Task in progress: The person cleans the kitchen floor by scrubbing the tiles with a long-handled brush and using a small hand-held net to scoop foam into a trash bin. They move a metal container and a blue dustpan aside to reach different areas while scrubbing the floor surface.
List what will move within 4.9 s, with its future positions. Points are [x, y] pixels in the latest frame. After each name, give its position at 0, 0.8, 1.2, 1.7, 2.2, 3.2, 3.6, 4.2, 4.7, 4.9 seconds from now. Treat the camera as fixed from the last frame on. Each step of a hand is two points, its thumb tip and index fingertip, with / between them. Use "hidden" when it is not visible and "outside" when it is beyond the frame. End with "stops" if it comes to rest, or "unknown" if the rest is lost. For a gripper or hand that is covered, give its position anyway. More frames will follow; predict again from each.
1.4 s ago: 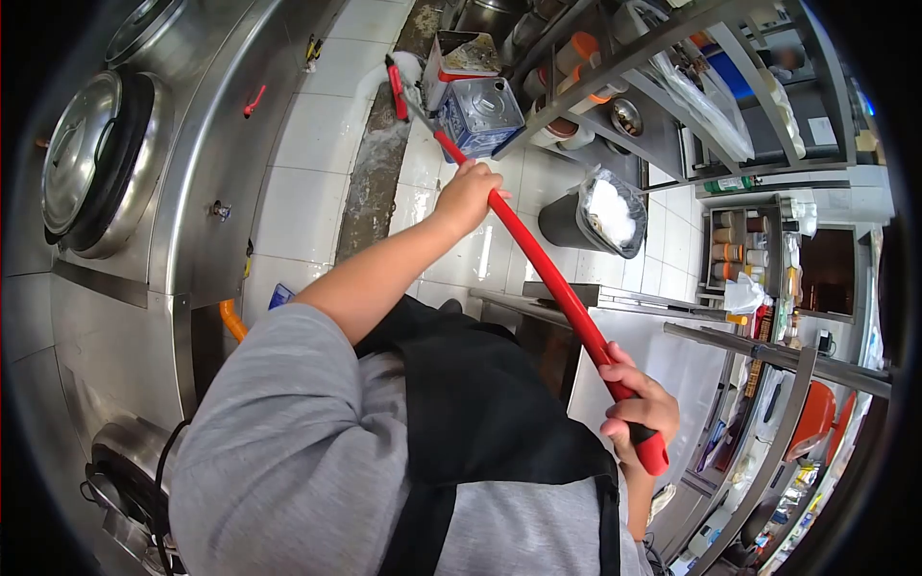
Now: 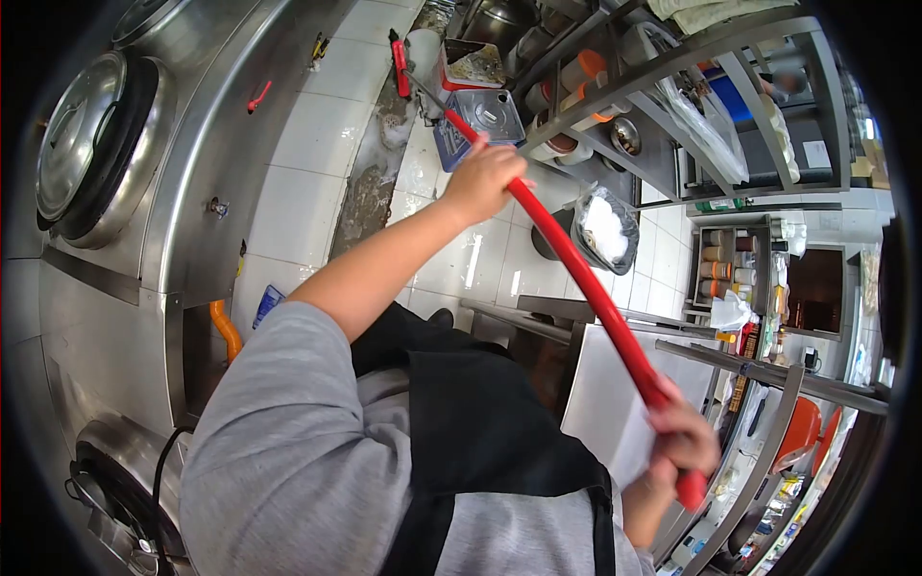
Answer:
red long-handled floor brush: [527, 199] [511, 336] [501, 248] [518, 243] [526, 294] [231, 51] [202, 73] [242, 64] [238, 63] [229, 68]
blue and silver square metal tin: [481, 127] [481, 127] [481, 127] [481, 127] [481, 127] [481, 127] [481, 127] [478, 126] [493, 113] [503, 81]
left hand: [530, 180]/[512, 174] [523, 342]/[523, 334] [499, 234]/[490, 228] [504, 221]/[498, 223] [510, 290]/[507, 288] [270, 54]/[261, 82] [231, 73]/[232, 69] [256, 65]/[243, 52] [252, 64]/[245, 49] [242, 72]/[245, 47]

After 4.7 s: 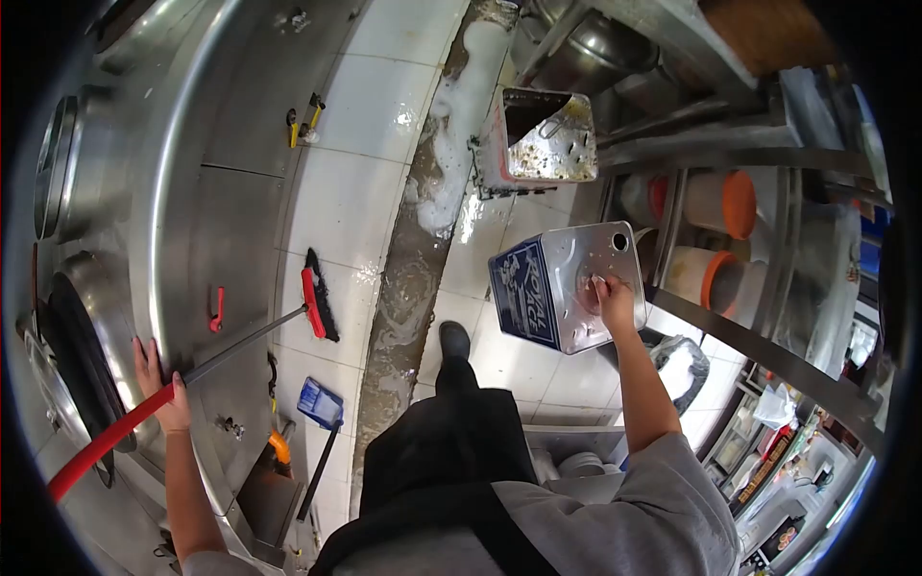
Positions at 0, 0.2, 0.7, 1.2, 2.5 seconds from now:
red long-handled floor brush: [158, 399] [154, 403] [152, 405] [148, 409] outside
blue and silver square metal tin: [568, 287] [591, 284] [591, 115] [590, 107] outside
left hand: [174, 369]/[151, 340] [170, 377]/[148, 343] [167, 382]/[144, 348] [170, 389]/[142, 355] outside
right hand: [595, 278]/[600, 286] [639, 273]/[646, 285] [646, 97]/[659, 106] [642, 95]/[667, 82] unknown

